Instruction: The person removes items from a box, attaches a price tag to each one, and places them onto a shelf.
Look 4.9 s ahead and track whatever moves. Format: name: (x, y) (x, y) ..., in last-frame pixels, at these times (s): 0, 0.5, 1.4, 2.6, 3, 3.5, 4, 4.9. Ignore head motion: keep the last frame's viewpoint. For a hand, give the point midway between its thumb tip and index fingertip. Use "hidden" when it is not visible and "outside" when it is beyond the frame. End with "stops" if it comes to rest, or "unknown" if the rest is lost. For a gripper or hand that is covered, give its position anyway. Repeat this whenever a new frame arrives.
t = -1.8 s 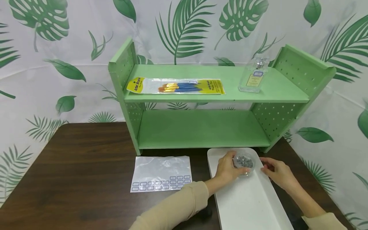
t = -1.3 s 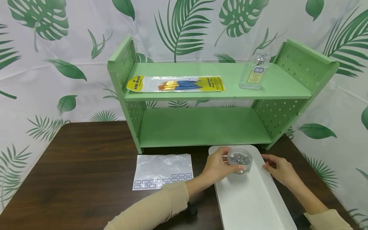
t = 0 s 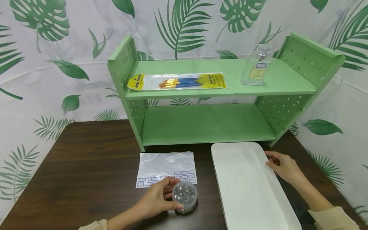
white sheet of price labels: (167, 169) (167, 169) (167, 169) (165, 167) (164, 167) (167, 161) (170, 161) (176, 158)
small blue-bordered price tag: (177, 173) (177, 173) (177, 173) (177, 168) (177, 169) (183, 164) (186, 164) (191, 161)
left hand: (183, 194) (181, 200) (140, 158) (141, 163) (138, 164) (143, 159) (145, 157) (150, 155)
right hand: (267, 159) (267, 158) (267, 159) (233, 147) (202, 156) (195, 158) (194, 158) (198, 157)

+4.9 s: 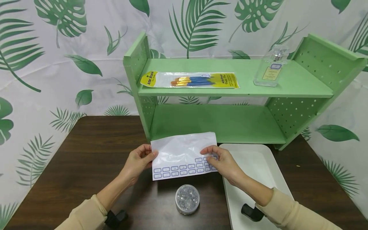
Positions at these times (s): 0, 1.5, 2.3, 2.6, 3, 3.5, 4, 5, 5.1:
white sheet of price labels: (185, 156) (179, 140) (185, 144) (186, 145) (186, 147) (187, 148) (187, 148) (185, 150) (183, 149)
small blue-bordered price tag: (198, 160) (193, 140) (200, 145) (201, 146) (202, 147) (203, 148) (202, 149) (209, 148) (210, 147)
left hand: (158, 151) (152, 144) (157, 146) (159, 147) (160, 149) (161, 150) (160, 151) (159, 151) (157, 151)
right hand: (206, 157) (200, 150) (199, 145) (200, 146) (201, 148) (202, 148) (202, 151) (204, 150) (206, 150)

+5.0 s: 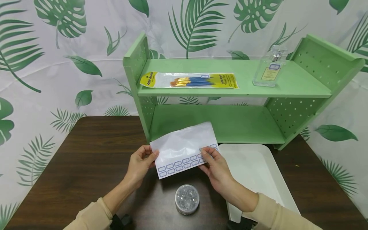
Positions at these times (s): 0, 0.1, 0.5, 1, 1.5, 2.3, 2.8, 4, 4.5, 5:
white sheet of price labels: (185, 149) (182, 149) (173, 159) (170, 167) (166, 164) stops
small blue-bordered price tag: (209, 148) (209, 147) (213, 147) (207, 154) (203, 157) (196, 174) (193, 182) (186, 210) stops
left hand: (159, 151) (156, 151) (149, 155) (148, 161) (166, 159) (193, 177) (190, 184) (183, 213) stops
right hand: (204, 150) (206, 150) (217, 146) (211, 154) (207, 156) (198, 180) (198, 181) (193, 211) stops

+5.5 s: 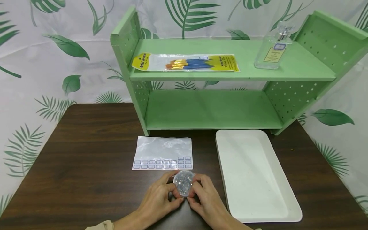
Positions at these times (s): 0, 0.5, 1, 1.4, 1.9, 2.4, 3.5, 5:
round clear container of metal pins: (184, 183) (185, 183) (185, 182) (185, 183) (185, 183) (186, 183) (197, 163) (194, 118)
small blue-bordered price tag: (185, 197) hidden hidden hidden hidden hidden (187, 170) (191, 125)
left hand: (181, 199) (180, 197) (179, 195) (173, 188) (144, 123) (144, 103) (144, 105) (144, 107)
right hand: (193, 195) (190, 182) (191, 181) (190, 181) (190, 180) (190, 182) (203, 162) (199, 115)

